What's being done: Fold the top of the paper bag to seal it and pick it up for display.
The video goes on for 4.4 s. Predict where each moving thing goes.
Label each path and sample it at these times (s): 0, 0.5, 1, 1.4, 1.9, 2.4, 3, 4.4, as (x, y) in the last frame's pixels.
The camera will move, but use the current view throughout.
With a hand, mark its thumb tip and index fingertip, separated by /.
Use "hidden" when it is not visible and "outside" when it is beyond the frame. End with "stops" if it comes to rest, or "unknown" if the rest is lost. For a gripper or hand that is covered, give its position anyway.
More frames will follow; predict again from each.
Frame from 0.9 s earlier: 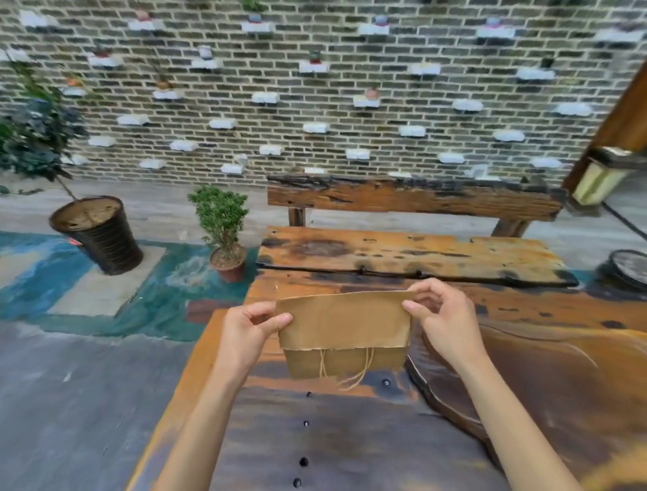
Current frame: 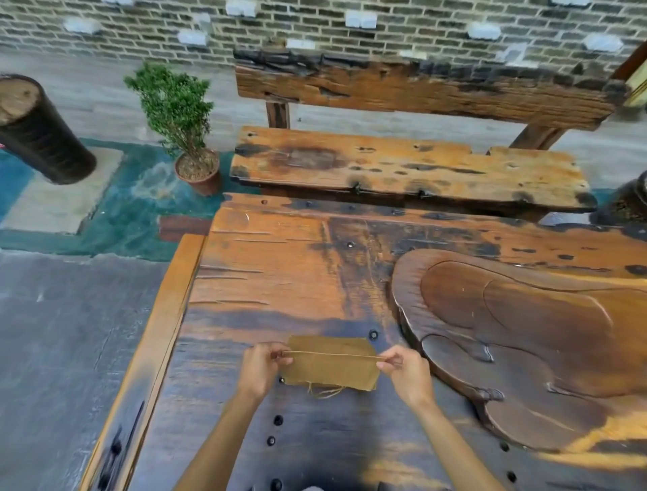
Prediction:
brown paper bag with twine handles: (331, 364) (329, 369) (328, 370) (325, 370) (324, 372) (327, 375) stops
left hand: (290, 363)/(293, 359) (296, 362)/(302, 353) (306, 358)/(308, 355) (308, 357)/(309, 360) (301, 362)/(302, 361) (299, 364)/(293, 371) (326, 361)/(326, 362) (286, 370)/(286, 360)
right hand: (382, 370)/(382, 367) (359, 370)/(361, 351) (353, 373)/(355, 371) (342, 363)/(352, 371) (342, 357)/(351, 363) (368, 368)/(360, 360) (332, 360)/(337, 367) (373, 369)/(364, 361)

